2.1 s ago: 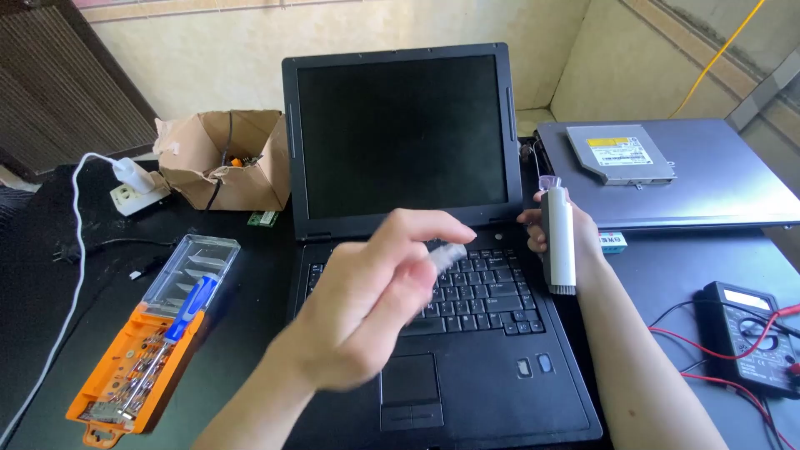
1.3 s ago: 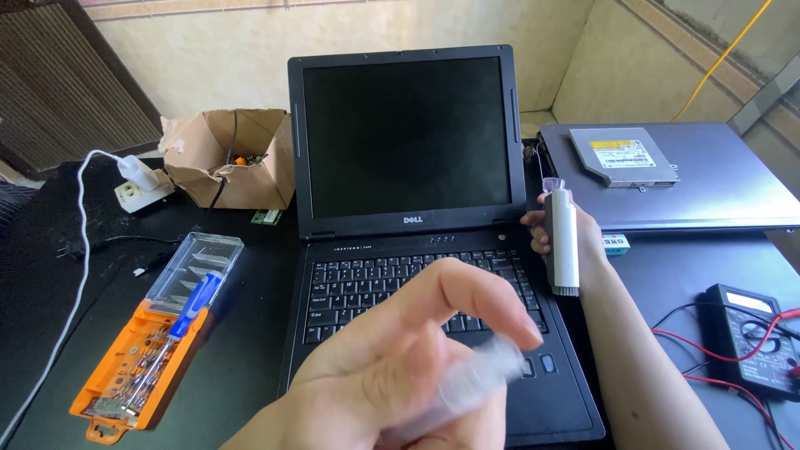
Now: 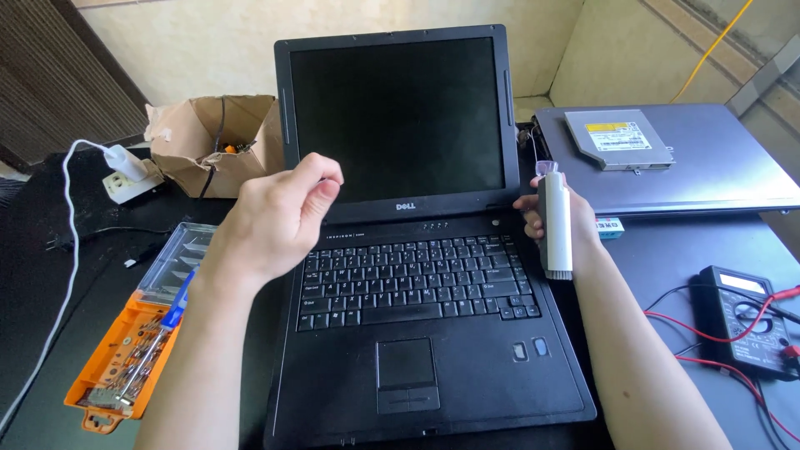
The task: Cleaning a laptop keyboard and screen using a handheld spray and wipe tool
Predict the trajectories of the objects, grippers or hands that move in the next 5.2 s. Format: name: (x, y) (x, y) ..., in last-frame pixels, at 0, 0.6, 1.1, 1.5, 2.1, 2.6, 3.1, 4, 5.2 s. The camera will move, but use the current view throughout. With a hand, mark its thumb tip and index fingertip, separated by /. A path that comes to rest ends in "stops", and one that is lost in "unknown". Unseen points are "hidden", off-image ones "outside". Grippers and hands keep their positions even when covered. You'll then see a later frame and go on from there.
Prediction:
small clear spray bottle: hidden hidden hidden (283, 264) (340, 123) (372, 43) (439, 83) (284, 275) hidden
white cleaning brush tool with clear cap: (555, 224) (555, 223) (555, 222) (556, 222) (554, 218) (550, 220) (549, 220) (553, 221) (441, 242)
left hand: (336, 183)/(346, 182) (403, 233)/(413, 216) (464, 334)/(468, 316) (323, 275)/(328, 265) (320, 127)/(332, 121) (398, 36)/(387, 28) (476, 83)/(456, 79) (272, 281)/(313, 273) (406, 204)/(408, 165)
right hand: (562, 167)/(521, 190) (557, 174)/(531, 187) (558, 173)/(532, 187) (558, 173)/(532, 187) (556, 169)/(529, 183) (551, 170)/(525, 185) (551, 171)/(525, 185) (553, 172)/(528, 185) (466, 190)/(438, 185)

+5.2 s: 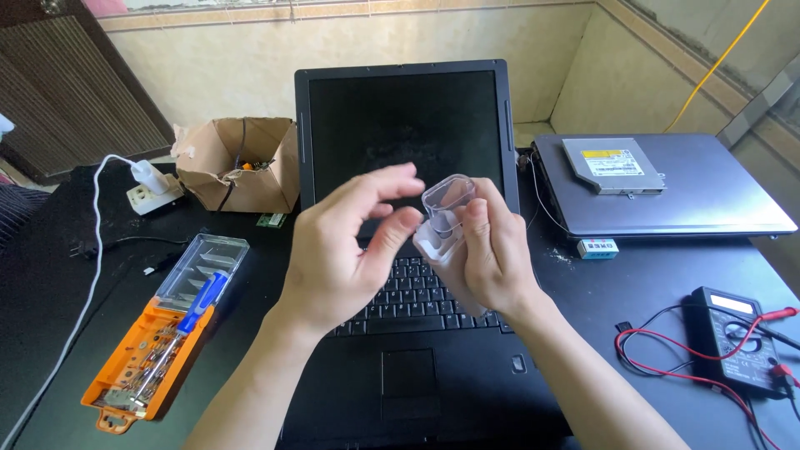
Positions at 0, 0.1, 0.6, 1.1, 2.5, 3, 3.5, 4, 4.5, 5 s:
white cleaning brush tool with clear cap: (448, 254) (447, 255) (438, 248) (449, 245) (402, 225) (421, 210) (460, 256) (467, 355) (456, 316) (506, 375)
left hand: (418, 218)/(420, 184) (406, 207)/(406, 167) (430, 236)/(431, 190) (457, 250)/(448, 212) (419, 234)/(389, 162) (443, 244)/(428, 183) (479, 273)/(470, 236) (491, 398)/(486, 355) (478, 347)/(471, 330) (523, 415)/(519, 383)
right hand: (470, 207)/(445, 203) (467, 209)/(443, 203) (464, 218)/(436, 198) (479, 214)/(439, 192) (417, 277)/(390, 241) (447, 235)/(430, 176) (481, 208)/(462, 210) (519, 199)/(530, 175) (516, 199)/(518, 181) (517, 199)/(518, 181)

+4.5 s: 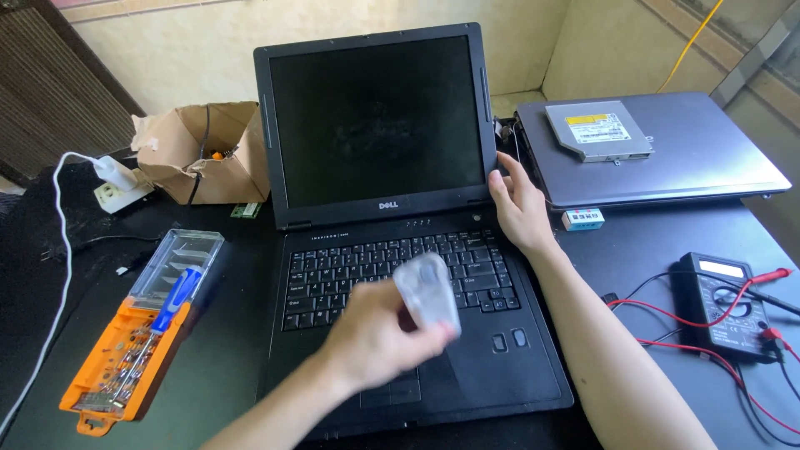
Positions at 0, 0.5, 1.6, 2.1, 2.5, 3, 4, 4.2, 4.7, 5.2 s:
white cleaning brush tool with clear cap: (429, 300) (479, 359) (524, 316) (548, 344) (545, 354) (490, 195) (435, 348) (402, 318) (406, 372) (378, 373)
left hand: (451, 331)/(445, 314) (496, 399)/(493, 366) (508, 360)/(514, 328) (527, 383)/(564, 328) (528, 401)/(542, 361) (504, 224)/(488, 205) (454, 391)/(453, 357) (414, 357)/(419, 330) (400, 415)/(420, 384) (372, 421)/(402, 393)
right hand: (493, 173)/(496, 154) (494, 173)/(497, 154) (498, 170)/(493, 158) (501, 169)/(493, 160) (500, 171)/(494, 161) (501, 176)/(494, 169) (491, 182)/(500, 168) stops

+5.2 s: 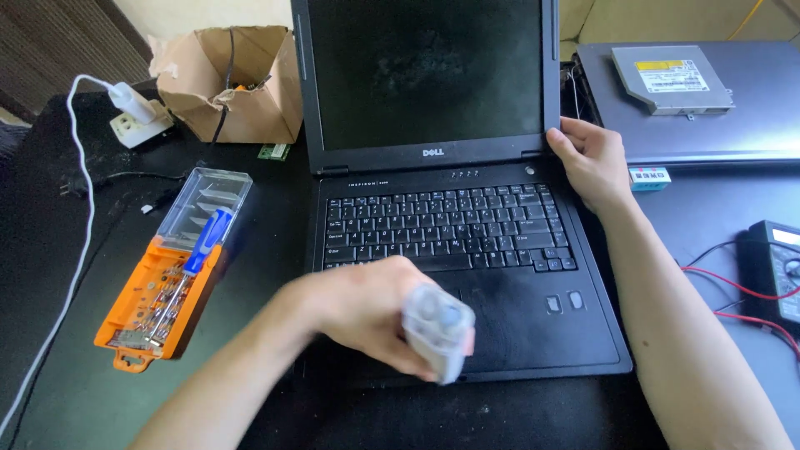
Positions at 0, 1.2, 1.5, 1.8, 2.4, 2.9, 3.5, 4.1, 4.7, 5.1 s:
white cleaning brush tool with clear cap: (439, 333) (337, 260) (319, 289) (290, 255) (328, 307) (279, 180) (302, 192) (396, 321) (380, 277) (339, 308)
left hand: (433, 382)/(466, 355) (346, 297)/(377, 273) (313, 333)/(350, 311) (295, 302)/(326, 276) (305, 359)/(346, 334) (314, 212)/(308, 172) (333, 225)/(321, 190) (379, 372)/(416, 342) (380, 321)/(405, 296) (318, 357)/(350, 320)

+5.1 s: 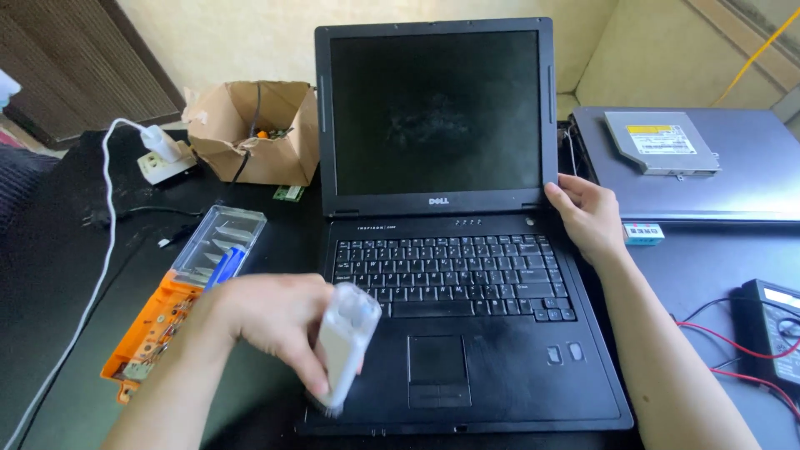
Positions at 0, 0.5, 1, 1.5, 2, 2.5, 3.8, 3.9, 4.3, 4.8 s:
white cleaning brush tool with clear cap: (344, 346) (406, 385) (432, 388) (482, 288) (574, 349) (613, 414) (623, 366) (615, 341) (577, 199) (561, 175)
left hand: (322, 395)/(353, 359) (402, 431)/(439, 409) (419, 434)/(458, 411) (492, 328)/(482, 301) (563, 397)/(547, 354) (588, 443)/(606, 422) (616, 408)/(619, 374) (621, 388)/(598, 345) (588, 234)/(563, 213) (558, 208)/(540, 185)
right hand: (547, 187)/(559, 176) (546, 188)/(558, 176) (545, 184)/(557, 175) (546, 182)/(553, 179) (545, 181)/(553, 176) (546, 184)/(555, 174) (545, 185)/(553, 174) (547, 179)/(547, 177) (581, 177)/(557, 183) (590, 165)/(554, 177)

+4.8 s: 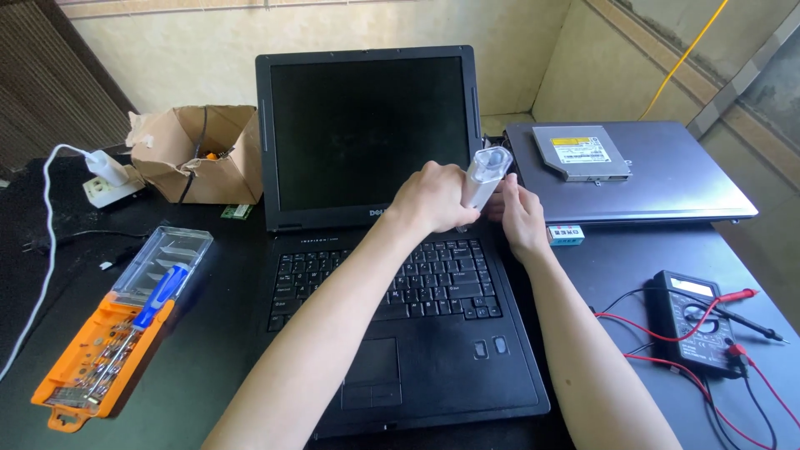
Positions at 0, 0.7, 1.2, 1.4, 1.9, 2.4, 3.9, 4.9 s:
white cleaning brush tool with clear cap: (482, 183) (418, 192) (307, 202) (277, 208) (298, 222) (441, 208) (421, 231) (275, 245)
left hand: (481, 212)/(467, 192) (426, 224)/(406, 202) (324, 230)/(297, 210) (300, 233)/(268, 217) (315, 251)/(297, 234) (454, 240)/(436, 227) (432, 271)/(421, 239) (295, 288)/(288, 247)
right hand: (512, 173)/(486, 186) (507, 175)/(486, 185) (504, 178)/(486, 187) (503, 179)/(486, 187) (497, 180)/(482, 188) (504, 176)/(484, 188) (513, 174)/(483, 187) (464, 215)/(486, 187)

